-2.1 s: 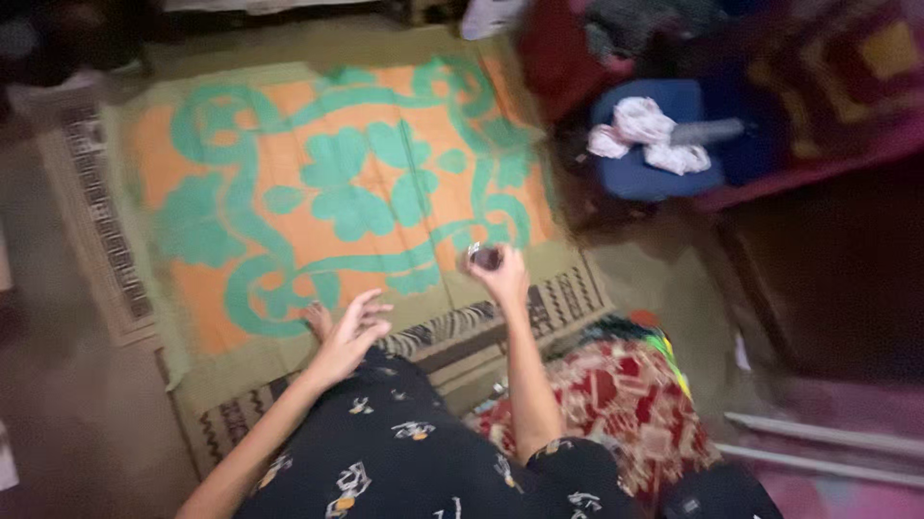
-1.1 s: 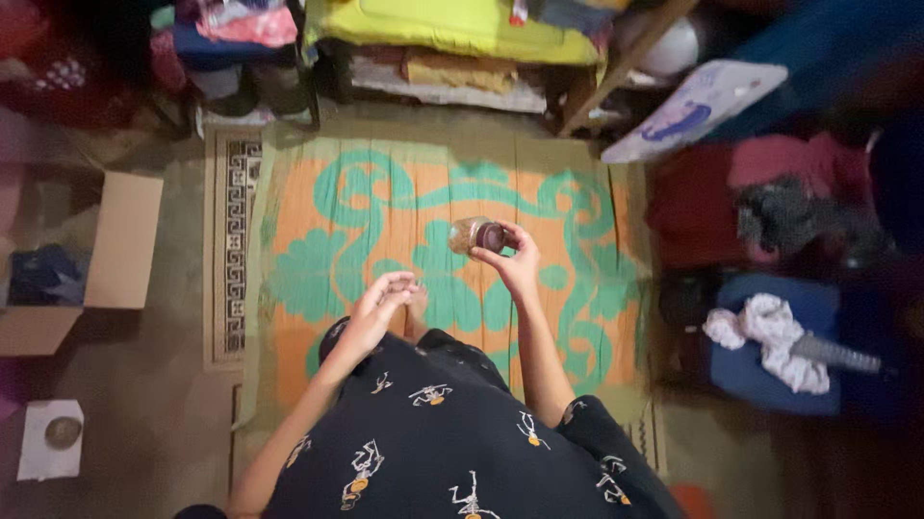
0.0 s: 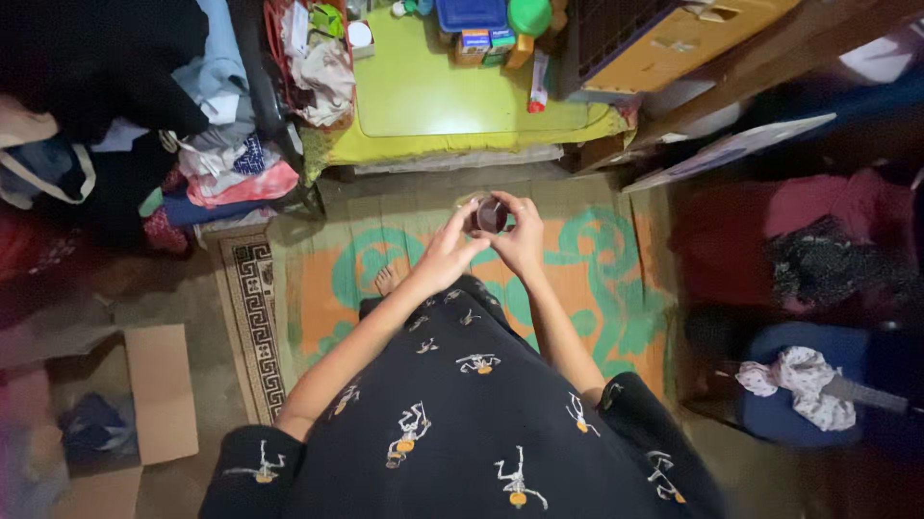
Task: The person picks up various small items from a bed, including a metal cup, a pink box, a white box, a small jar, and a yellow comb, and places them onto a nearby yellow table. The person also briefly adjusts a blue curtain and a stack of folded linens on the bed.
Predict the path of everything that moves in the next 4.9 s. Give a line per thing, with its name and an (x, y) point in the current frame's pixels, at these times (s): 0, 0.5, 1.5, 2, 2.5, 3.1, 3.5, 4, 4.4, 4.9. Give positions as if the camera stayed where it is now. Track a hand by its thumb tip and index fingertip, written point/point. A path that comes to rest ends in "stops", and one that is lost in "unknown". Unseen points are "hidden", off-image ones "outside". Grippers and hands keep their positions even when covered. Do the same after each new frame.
small glass jar with dark lid: (485, 215) (518, 112) (546, 43) outside hidden hidden hidden hidden hidden hidden
left hand: (486, 245)/(475, 205) (446, 153)/(435, 128) (456, 96)/(447, 90) (481, 63)/(456, 24) (489, 208)/(527, 164) (437, 469)/(493, 472) outside outside outside outside
right hand: (479, 236)/(496, 197) (508, 131)/(529, 104) (537, 62)/(560, 45) (504, 80)/(523, 60) (490, 221)/(530, 217) (442, 446)/(473, 465) outside outside outside outside

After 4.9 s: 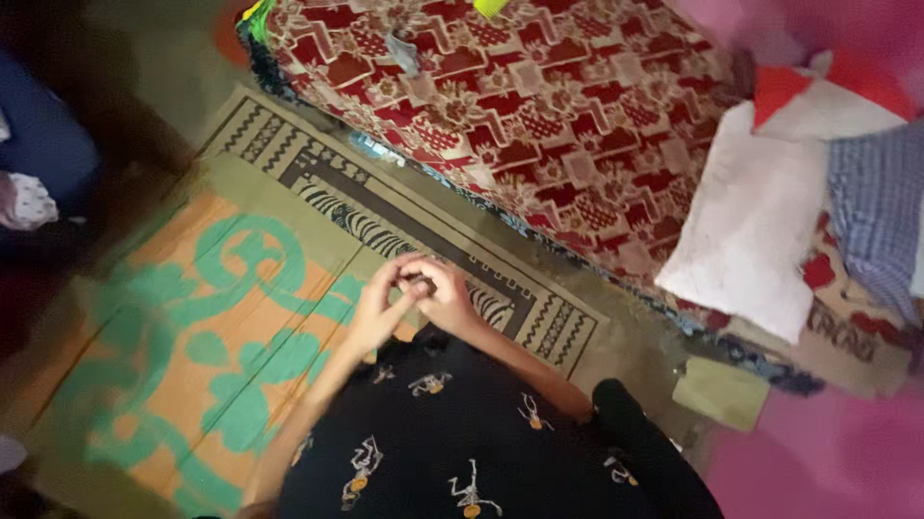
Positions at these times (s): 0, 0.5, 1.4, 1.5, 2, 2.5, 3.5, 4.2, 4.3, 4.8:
yellow wide-tooth comb: (491, 6) (491, 6) (491, 6) (501, 3) outside outside (398, 418) outside outside outside
left hand: (422, 286)/(418, 254) (432, 137)/(447, 141) (487, 32)/(472, 10) (487, 29)/(473, 12) outside (516, 9)/(512, 10) (460, 397)/(451, 400) outside outside outside
right hand: (405, 282)/(404, 269) (448, 134)/(445, 125) (488, 41)/(489, 41) (490, 36)/(492, 36) outside outside (463, 397)/(450, 402) (383, 516)/outside outside outside

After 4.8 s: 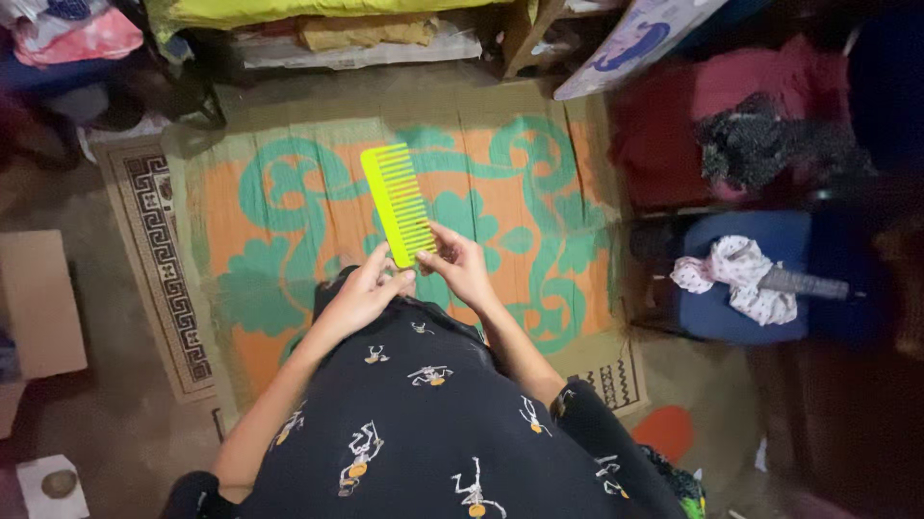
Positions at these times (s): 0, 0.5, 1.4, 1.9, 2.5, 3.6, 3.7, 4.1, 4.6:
yellow wide-tooth comb: (399, 205) (392, 68) outside outside stops
left hand: (407, 276)/(402, 247) (382, 97)/(376, 69) outside outside outside (479, 124)/(489, 139) (506, 122)/(514, 134) (561, 125)/(564, 135) outside
right hand: (420, 256)/(421, 224) (407, 92)/(406, 73) outside outside (390, 65)/(392, 66) (446, 288)/(447, 296) (496, 276)/(497, 286) (560, 172)/(557, 169) (662, 108)/(663, 105)

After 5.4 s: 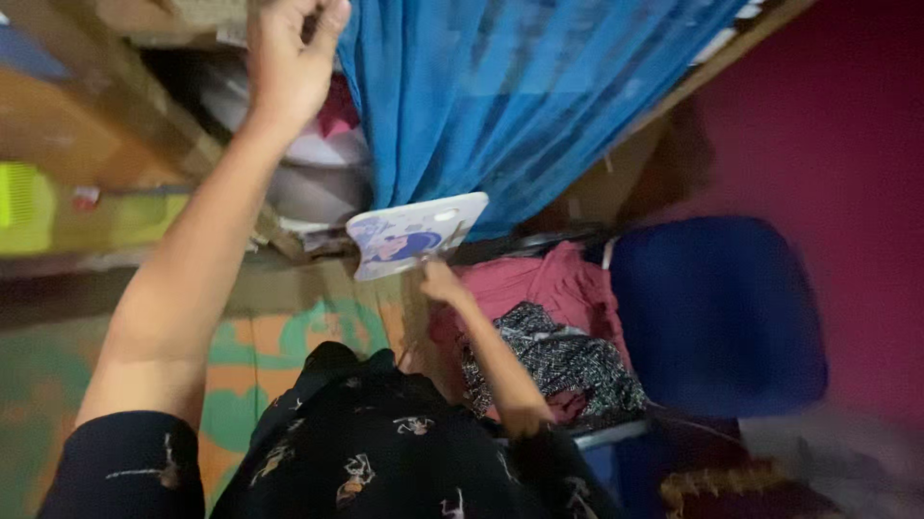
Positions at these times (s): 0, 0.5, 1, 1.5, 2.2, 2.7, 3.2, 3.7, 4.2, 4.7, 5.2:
blue curtain: (520, 94) (513, 67) (482, 65) (437, 99) (399, 129) (361, 134) (373, 143) stops
white folding lap table with cartoon print: (416, 235) (419, 238) (423, 242) (427, 245) (437, 250) (459, 248) (457, 225) (475, 221) stops
black and white speckled garment: (556, 368) (556, 368) (556, 368) (556, 368) (556, 368) (556, 368) (556, 368) (556, 368) (560, 356) (556, 362) (670, 321)
pinkish-red cloth: (541, 296) (541, 296) (541, 296) (541, 296) (541, 296) (541, 296) (541, 296) (541, 296) (541, 296) (569, 325) (651, 304)
left hand: (344, 3)/(337, 19) (306, 42)/(302, 42) (171, 22)/(188, 1) unknown
right hand: (417, 279)/(415, 255) (411, 231)/(406, 200) (413, 235)/(411, 208) (404, 231)/(402, 213) (422, 234)/(427, 219) (445, 250)/(447, 230) (452, 229)/(462, 206) (543, 373)/(573, 379) (567, 369)/(589, 381) (520, 418)/(515, 409) (607, 365)/(600, 350)

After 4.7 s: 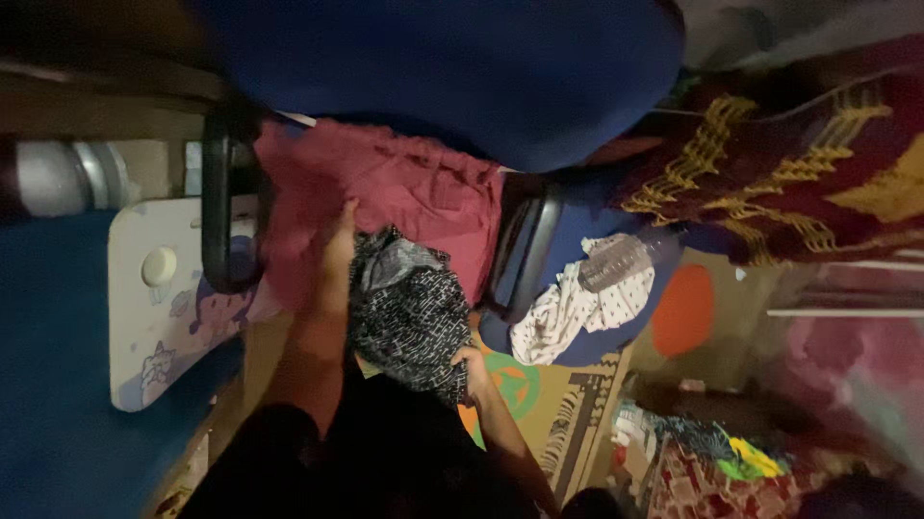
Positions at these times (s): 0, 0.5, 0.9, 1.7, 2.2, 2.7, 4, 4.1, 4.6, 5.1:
black and white speckled garment: (409, 314) (345, 399) (345, 399) (345, 399) (345, 399) (345, 399) (345, 399) hidden hidden hidden
pinkish-red cloth: (390, 195) (346, 249) (334, 283) (498, 70) (415, 55) (428, 69) (428, 69) hidden hidden hidden
left hand: (359, 198)/(359, 213) (294, 283)/(289, 210) (161, 340)/(230, 294) outside outside (415, 291)/(406, 206) outside outside outside outside
right hand: (457, 355)/(448, 347) (442, 255)/(421, 246) (484, 233)/(466, 208) outside (547, 199)/(536, 196) (475, 293)/(514, 256) outside outside outside outside

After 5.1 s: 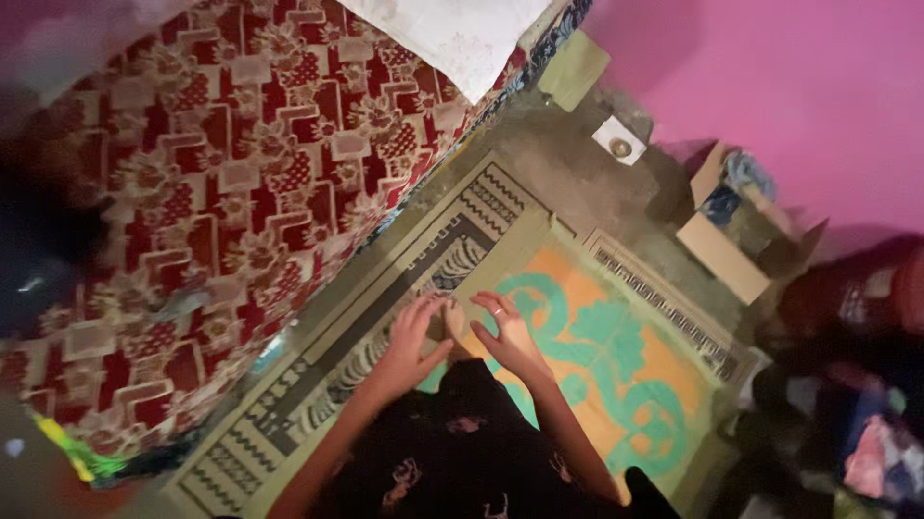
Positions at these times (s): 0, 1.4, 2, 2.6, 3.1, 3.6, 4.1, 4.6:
white pillow with faint floral print: (455, 36) outside (426, 18) outside outside (427, 8) outside outside
red and white cushion: hidden outside outside outside outside outside (381, 37) outside
left hand: (452, 341)/(441, 295) (460, 23)/(433, 23) (433, 44)/(417, 70) (435, 8)/(419, 30) outside outside (394, 53)/(404, 64) outside
right hand: (471, 326)/(471, 299) outside outside outside outside outside outside outside

